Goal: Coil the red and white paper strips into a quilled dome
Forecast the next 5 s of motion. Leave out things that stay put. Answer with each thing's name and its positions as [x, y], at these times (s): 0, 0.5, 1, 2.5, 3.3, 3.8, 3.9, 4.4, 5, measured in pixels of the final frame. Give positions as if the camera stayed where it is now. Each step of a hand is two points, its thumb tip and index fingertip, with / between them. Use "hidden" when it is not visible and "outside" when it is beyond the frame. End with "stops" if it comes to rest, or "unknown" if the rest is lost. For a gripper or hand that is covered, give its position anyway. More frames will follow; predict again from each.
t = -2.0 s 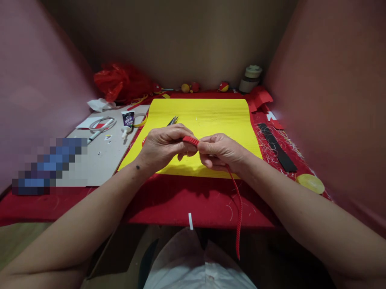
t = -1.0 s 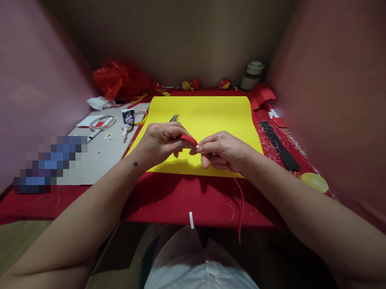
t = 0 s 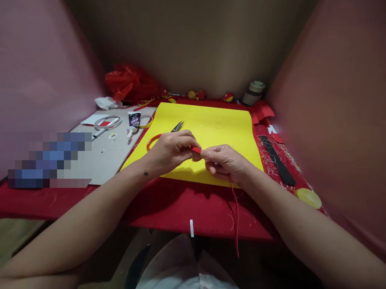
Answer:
right hand: [199, 150]/[200, 161] [205, 150]/[207, 163] [204, 157]/[204, 161] [201, 146]/[201, 161] [210, 140]/[206, 161] [205, 142]/[201, 162] [203, 142]/[201, 163] [201, 145]/[201, 165] [206, 143]/[202, 164]

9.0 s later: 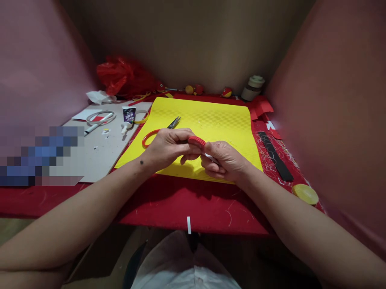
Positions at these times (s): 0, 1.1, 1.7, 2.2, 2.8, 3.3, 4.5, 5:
left hand: [200, 148]/[200, 152] [196, 149]/[195, 153] [197, 147]/[195, 151] [199, 148]/[198, 150] [199, 149]/[203, 138] [200, 150]/[203, 135] [207, 159]/[209, 142] [206, 161]/[212, 142]
right hand: [203, 143]/[204, 160] [194, 147]/[194, 164] [198, 145]/[197, 162] [196, 146]/[195, 162] [199, 140]/[198, 155] [201, 139]/[201, 156] [203, 148]/[199, 140] [203, 146]/[201, 142]

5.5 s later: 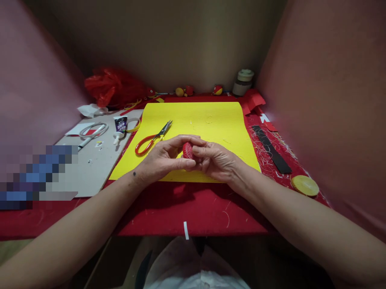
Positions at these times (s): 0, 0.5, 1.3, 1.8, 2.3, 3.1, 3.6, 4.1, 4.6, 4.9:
left hand: [196, 165]/[202, 145] [194, 163]/[201, 143] [187, 151]/[191, 132] [189, 152]/[191, 132] [191, 152]/[192, 135] [190, 150]/[183, 141] [190, 149]/[186, 151] [187, 150]/[188, 155] [187, 150]/[187, 156] [188, 150]/[185, 154]
right hand: [190, 148]/[192, 146] [191, 149]/[191, 145] [192, 142]/[191, 137] [183, 157]/[174, 138] [183, 156]/[178, 143] [185, 153]/[185, 139] [183, 157]/[185, 145] [184, 159]/[184, 148] stops

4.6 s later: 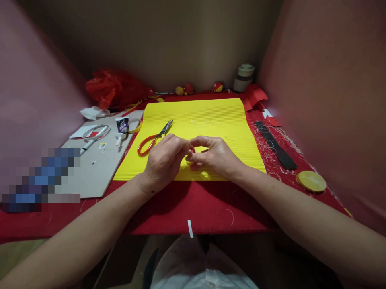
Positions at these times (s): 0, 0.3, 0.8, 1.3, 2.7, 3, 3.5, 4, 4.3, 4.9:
red quilled paper coil: [192, 149] [193, 148] [194, 148] [194, 148] [193, 150] [193, 148] [201, 138] stops
thin white tape roll: [96, 132] [96, 132] [96, 132] [96, 132] [96, 132] [96, 132] [163, 151] [169, 160] stops
left hand: [188, 149]/[189, 154] [189, 148]/[187, 152] [178, 136]/[173, 137] [116, 118]/[113, 119] [93, 132]/[91, 130] [104, 134]/[99, 135] [152, 161]/[154, 166] [167, 159]/[171, 160] [167, 143]/[172, 144] [171, 143]/[175, 144]
right hand: [185, 159]/[188, 151] [187, 157]/[187, 149] [192, 154]/[186, 146] [195, 153]/[186, 147] [193, 154]/[185, 148] [193, 154]/[186, 148] [198, 145]/[195, 135] [197, 149]/[193, 139] [196, 148]/[193, 139] [196, 146]/[193, 136]

